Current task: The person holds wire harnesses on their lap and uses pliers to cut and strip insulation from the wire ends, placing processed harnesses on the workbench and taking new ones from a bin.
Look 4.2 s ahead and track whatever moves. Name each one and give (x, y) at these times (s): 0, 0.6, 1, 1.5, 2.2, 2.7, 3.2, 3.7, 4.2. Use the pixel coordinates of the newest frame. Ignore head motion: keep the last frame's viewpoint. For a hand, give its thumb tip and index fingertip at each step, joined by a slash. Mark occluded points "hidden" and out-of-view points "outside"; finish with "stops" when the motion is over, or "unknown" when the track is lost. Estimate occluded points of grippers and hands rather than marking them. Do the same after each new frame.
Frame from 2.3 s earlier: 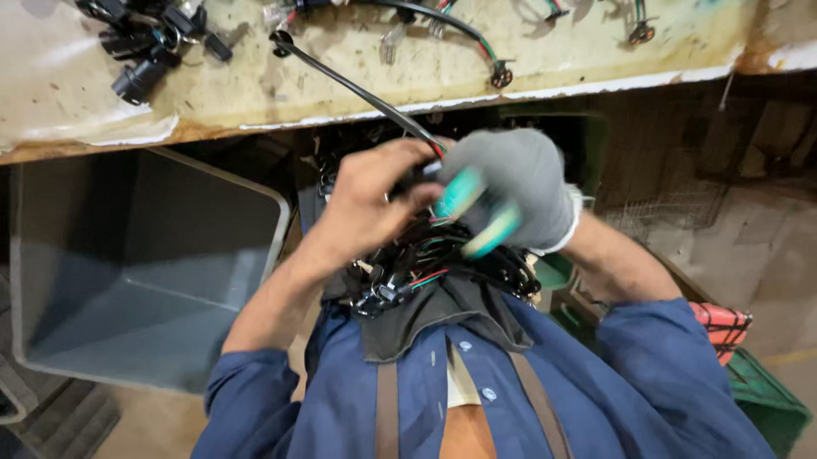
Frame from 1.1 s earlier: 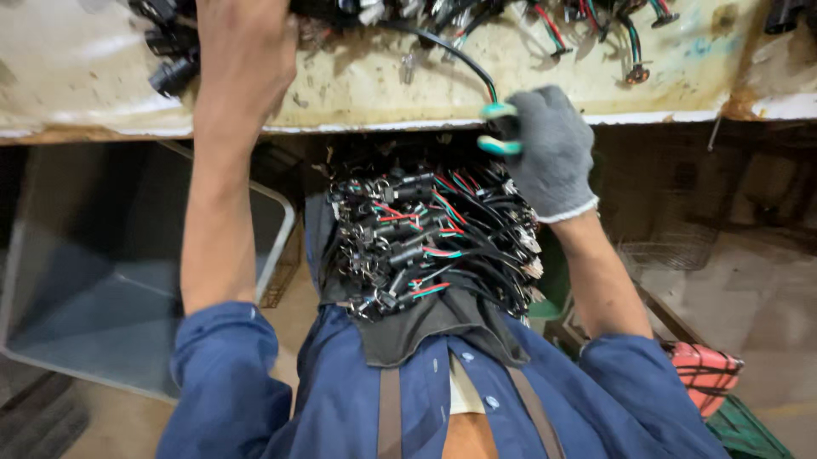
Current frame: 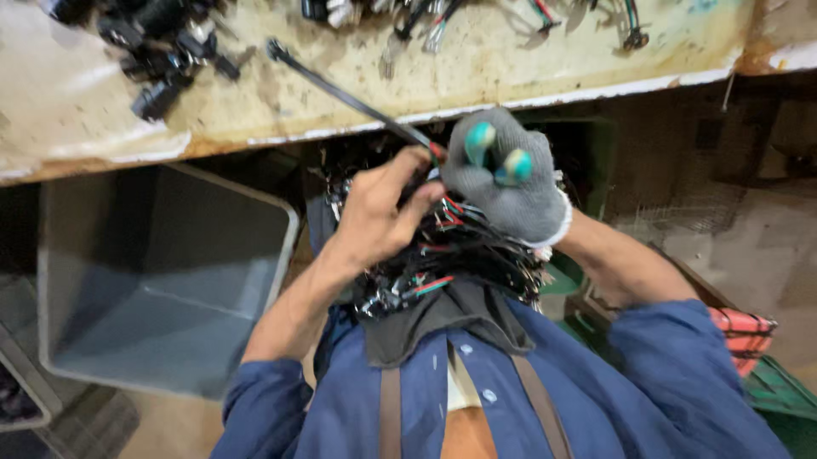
teal-handled pliers: (495, 153) (626, 180) (595, 95) (495, 105) (503, 215) (637, 190) outside (465, 114) (564, 2)
black wire harness: (357, 105) (341, 133) (378, 187) hidden hidden hidden hidden hidden hidden
black wire harness: hidden hidden hidden (469, 4) (461, 64) (428, 76) hidden hidden hidden
black ignition switch: (419, 181) (410, 200) hidden hidden hidden hidden hidden hidden hidden
black ignition switch: hidden hidden hidden hidden (418, 169) (415, 186) hidden hidden hidden
left hand: (437, 181)/(435, 153) (423, 207)/(438, 183) (428, 231)/(450, 170) (224, 19)/(215, 7) (425, 181)/(435, 156) (432, 200)/(438, 164) (426, 253)/(455, 190) (303, 14)/outside (414, 176)/(423, 145)
right hand: (449, 174)/(453, 174) (474, 189)/(481, 172) (498, 116)/(512, 84) (514, 87)/(521, 68) (491, 153)/(494, 149) (471, 159)/(475, 161) outside (486, 99)/(489, 76) (528, 22)/(528, 6)

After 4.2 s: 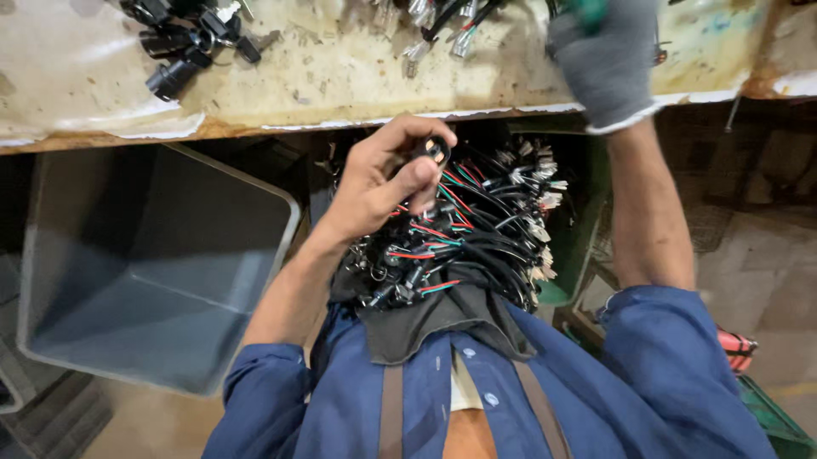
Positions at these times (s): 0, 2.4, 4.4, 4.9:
teal-handled pliers: (587, 13) (519, 92) (238, 28) (676, 190)
black wire harness: hidden (492, 22) (490, 291) hidden
left hand: (432, 171)/(440, 143) outside (396, 347)/(399, 321) unknown
right hand: (551, 30)/(553, 14) (514, 92)/(536, 80) (311, 51)/(292, 21) (615, 190)/(616, 169)

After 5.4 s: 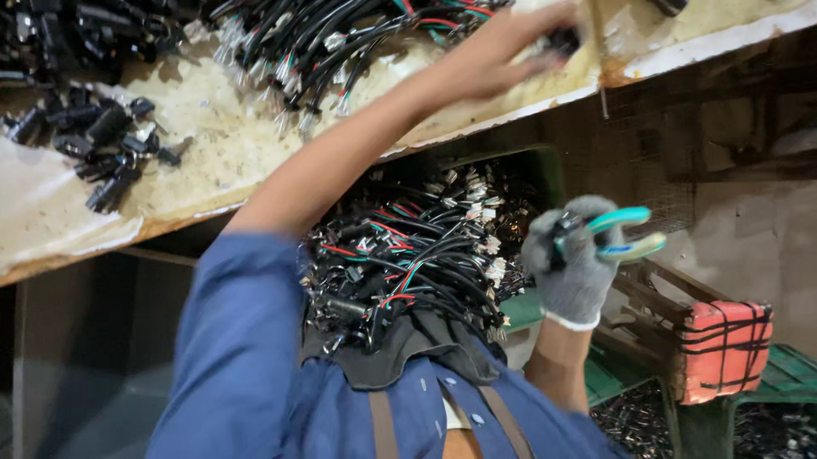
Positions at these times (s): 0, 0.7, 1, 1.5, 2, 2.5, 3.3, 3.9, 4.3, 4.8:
teal-handled pliers: (606, 233) (421, 248) (469, 185) (418, 80) (398, 135) (399, 188) (414, 93) (386, 37) (408, 92) (443, 130)
black wire harness: hidden hidden hidden hidden (332, 48) (346, 85) (323, 93) (335, 159) (425, 300) hidden
black wire harness: hidden hidden hidden (339, 80) (339, 80) (339, 80) (339, 80) (334, 82) (331, 83) (400, 73)
black ignition switch: (559, 41) (590, 18) (605, 7) outside stops
black ignition switch: (559, 240) (351, 241) (332, 248) (325, 220) (351, 196) (364, 175) (348, 191) (331, 218) hidden hidden
black ignition switch: hidden hidden (99, 188) (99, 188) (99, 188) (99, 188) (99, 188) (99, 188) (99, 188) (119, 181)
left hand: (576, 67)/(591, 28) (372, 252)/(362, 192) (338, 239)/(342, 230) (339, 234)/(331, 192) (359, 197)/(363, 178) (368, 170)/(384, 168) (362, 195)/(362, 173) (350, 214)/(362, 168) (362, 302)/(370, 269) (161, 200)/(101, 169)
right hand: (574, 228)/(572, 213) (378, 227)/(373, 224) (427, 169)/(426, 171) (407, 85)/(400, 75) (406, 134)/(400, 105) (373, 183)/(368, 173) (376, 128)/(382, 125) (343, 62)/(343, 51) (422, 94)/(409, 69) (450, 128)/(450, 110)

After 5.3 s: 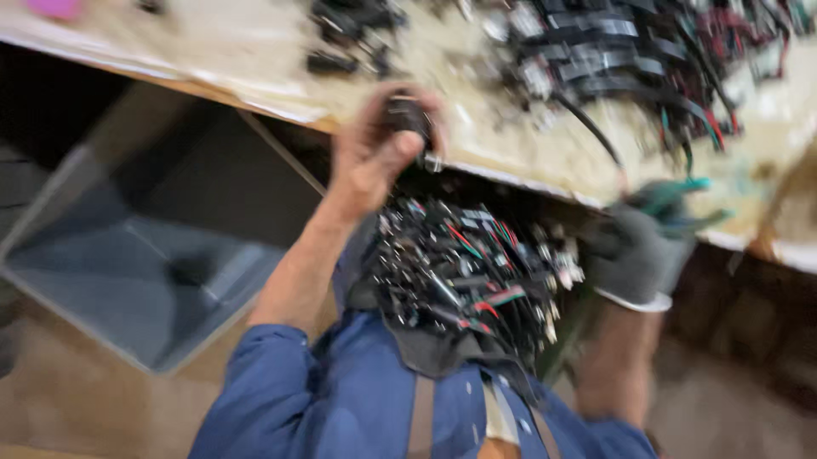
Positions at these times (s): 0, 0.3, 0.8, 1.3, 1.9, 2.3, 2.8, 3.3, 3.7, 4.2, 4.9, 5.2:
teal-handled pliers: (674, 207) (653, 280) (772, 307) (767, 316) (633, 218) (614, 200) (674, 248) (801, 358) (794, 324) (677, 243) (594, 186) (672, 186)
black wire harness: (590, 128) (505, 138) (459, 145) (438, 207) hidden hidden hidden hidden hidden hidden hidden hidden
black wire harness: hidden hidden hidden hidden hidden (596, 111) (595, 136) (520, 181) (508, 206) hidden hidden hidden
black wire harness: hidden hidden hidden hidden hidden hidden hidden hidden hidden hidden (615, 131) (660, 133)
black ignition switch: (406, 119) (499, 229) (494, 237) (508, 273) hidden hidden hidden hidden hidden hidden hidden hidden
black ignition switch: hidden hidden hidden hidden hidden hidden (514, 227) (511, 253) (511, 256) hidden hidden hidden
black ignition switch: hidden hidden hidden hidden hidden hidden hidden hidden hidden (335, 71) (328, 71) (417, 146)
left hand: (413, 142)/(418, 101) (498, 246)/(506, 222) (507, 248)/(516, 225) (515, 282)/(536, 256) unknown
right hand: (607, 215)/(631, 205) (533, 257)/(544, 261) (547, 256)/(566, 242) (574, 244)/(601, 226) (622, 199)/(642, 200) (606, 192)/(623, 189) (592, 218)/(606, 227) (573, 254)/(564, 258) (585, 255)/(577, 259) (722, 156)/(721, 166) (591, 184)/(617, 192) (621, 198)/(615, 199)

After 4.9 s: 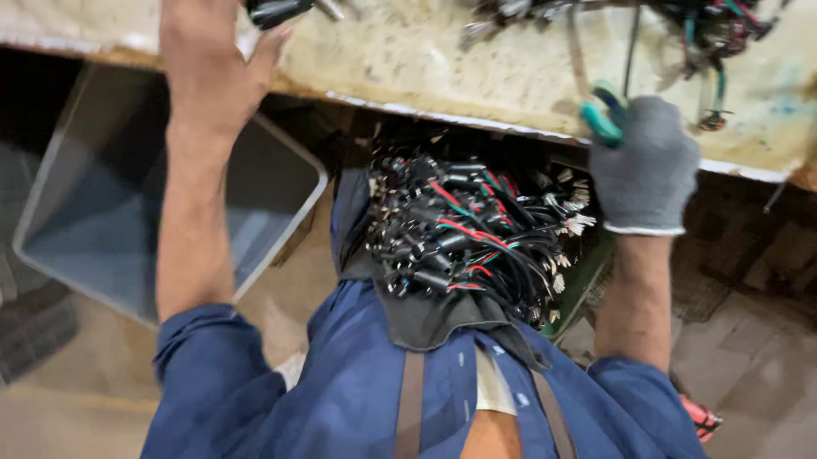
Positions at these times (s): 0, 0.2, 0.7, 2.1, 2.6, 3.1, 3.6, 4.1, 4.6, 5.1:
teal-handled pliers: (603, 117) (700, 109) (578, 179) hidden hidden (597, 41) stops
gray plastic bin: (147, 204) (147, 204) (147, 204) (147, 204) (147, 204) (177, 195) (209, 193) stops
bundle of wired ignition switches: (466, 232) (466, 232) (466, 232) (466, 232) (457, 230) (462, 231) (466, 237) (459, 222) (465, 224) (491, 223)
black wire harness: (632, 45) (684, 41) (391, 144) hidden hidden hidden hidden hidden hidden hidden
black ignition switch: (278, 10) (379, 94) (476, 189) hidden hidden hidden hidden hidden hidden hidden
left hand: (279, 45)/outside (400, 102)/(392, 50) (495, 191)/(505, 163) (480, 256)/(485, 206) (484, 318)/(523, 248) (312, 225)/(288, 224) (403, 183)/(405, 153) (501, 241)/(543, 197) (496, 242)/(523, 203) (518, 230)/(523, 196)
right hand: (602, 114)/(633, 121) (635, 129)/(628, 130) (515, 197)/(511, 182) unknown

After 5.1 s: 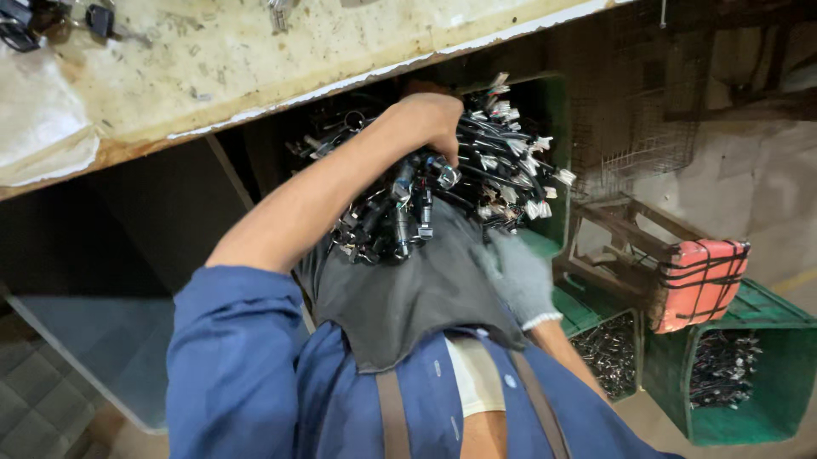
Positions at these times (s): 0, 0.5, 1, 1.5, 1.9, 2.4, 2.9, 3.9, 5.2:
gray plastic bin: (121, 287) (121, 287) (121, 287) (121, 287) (121, 287) (121, 287) (168, 323) (135, 323) hidden
bundle of wired ignition switches: (428, 179) (428, 162) (305, 204) (219, 343) (218, 334) outside outside outside hidden
left hand: (454, 172)/(443, 137) (433, 173)/(447, 114) (295, 227)/(179, 118) (225, 320)/(178, 309) (226, 281)/(172, 290) outside unknown
right hand: (475, 243)/(481, 231) (405, 180)/(404, 157) (290, 258)/(274, 239) (272, 358)/(243, 339) (294, 327)/(262, 311) (224, 251)/(187, 236) (201, 257)/(131, 235) (47, 221)/outside (492, 94)/(496, 81)

